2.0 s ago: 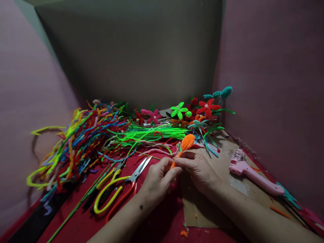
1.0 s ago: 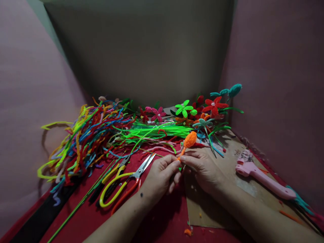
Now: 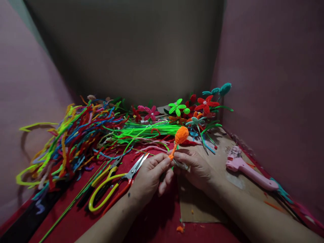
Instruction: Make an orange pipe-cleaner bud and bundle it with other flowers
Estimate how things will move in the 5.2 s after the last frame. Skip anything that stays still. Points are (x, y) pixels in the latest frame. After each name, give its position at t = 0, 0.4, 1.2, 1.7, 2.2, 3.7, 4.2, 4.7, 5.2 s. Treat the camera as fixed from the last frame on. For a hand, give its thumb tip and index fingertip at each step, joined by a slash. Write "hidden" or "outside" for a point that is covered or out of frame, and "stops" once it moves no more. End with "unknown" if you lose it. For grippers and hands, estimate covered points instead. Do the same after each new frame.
orange pipe-cleaner bud on a stem: (180, 137) (182, 138) (181, 137) (182, 137) (182, 138) (182, 137) (184, 138) (186, 137) (186, 141)
left hand: (172, 158)/(174, 168) (171, 159)/(173, 166) (172, 158)/(172, 167) (171, 159)/(175, 168) (171, 163)/(174, 164) (171, 159)/(172, 163) (171, 160)/(170, 170) (170, 165)/(171, 157) (165, 164)/(171, 163)

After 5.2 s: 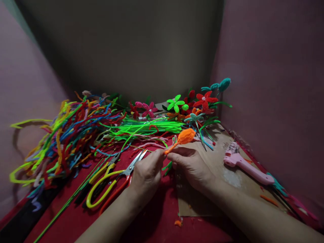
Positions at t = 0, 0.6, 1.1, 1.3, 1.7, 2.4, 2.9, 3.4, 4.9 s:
orange pipe-cleaner bud on a stem: (184, 138) (181, 134) (179, 133) (180, 133) (182, 134) (179, 132) (181, 133) stops
left hand: (162, 161)/(168, 159) (169, 156)/(169, 161) (168, 156)/(167, 161) (168, 158)/(166, 163) (171, 160)/(172, 164) (168, 156)/(168, 165) (168, 156)/(170, 164) (170, 162)/(171, 159) (169, 162)/(171, 160)

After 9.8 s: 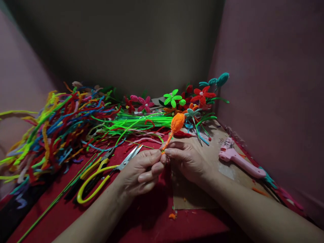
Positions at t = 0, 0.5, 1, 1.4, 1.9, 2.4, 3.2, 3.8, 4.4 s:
orange pipe-cleaner bud on a stem: (177, 124) (179, 126) (179, 125) (180, 124) (183, 128) (182, 124) (182, 124) (184, 127) (182, 122)
right hand: (166, 154)/(165, 153) (166, 150)/(164, 150) (166, 153)/(164, 149) (167, 150)/(167, 149) (166, 150)/(165, 149) (165, 151)/(163, 148) stops

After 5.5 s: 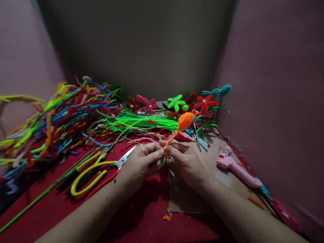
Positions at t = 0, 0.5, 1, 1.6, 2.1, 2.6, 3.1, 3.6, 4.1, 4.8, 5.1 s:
orange pipe-cleaner bud on a stem: (184, 123) (188, 127) (186, 131) (184, 130) (184, 130) (181, 128) (183, 126) (185, 127) (188, 125) (185, 127) (182, 125)
left hand: (166, 150)/(164, 158) (165, 155)/(167, 153) (161, 157)/(166, 152) (159, 154)/(162, 156) (160, 153)/(162, 156) (165, 150)/(163, 157) (165, 150)/(165, 157) (164, 152)/(164, 159) (161, 143)/(166, 152) (164, 151)/(165, 154) (164, 150)/(162, 157)
right hand: (166, 149)/(162, 145) (168, 147)/(165, 149) (167, 149)/(163, 153) (165, 152)/(162, 153) (167, 151)/(167, 157) (166, 150)/(166, 155) (168, 150)/(166, 151) (167, 149)/(167, 151) (169, 145)/(167, 147) (165, 152)/(162, 155) (166, 151)/(164, 149)

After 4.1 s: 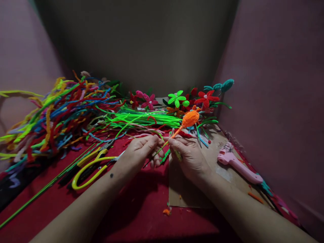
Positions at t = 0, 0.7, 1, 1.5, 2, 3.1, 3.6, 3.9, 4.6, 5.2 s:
orange pipe-cleaner bud on a stem: (188, 120) (185, 122) (183, 120) (189, 125) (188, 128) (184, 115) (186, 117) (185, 118) (182, 116) (185, 124)
left hand: (161, 138)/(166, 148) (164, 147)/(165, 150) (164, 145)/(162, 152) (164, 151)/(164, 146) (163, 148)/(165, 151) (166, 146)/(171, 146) (168, 147)/(169, 153) (166, 147)/(166, 152) (166, 147)/(170, 146) (162, 153)/(166, 153)
right hand: (169, 140)/(167, 143) (165, 148)/(162, 151) (166, 147)/(164, 144) (167, 146)/(168, 142) (167, 144)/(166, 146) (167, 146)/(166, 142) (169, 144)/(170, 142) (168, 144)/(167, 144) (167, 143)/(161, 141) (166, 145)/(163, 149)

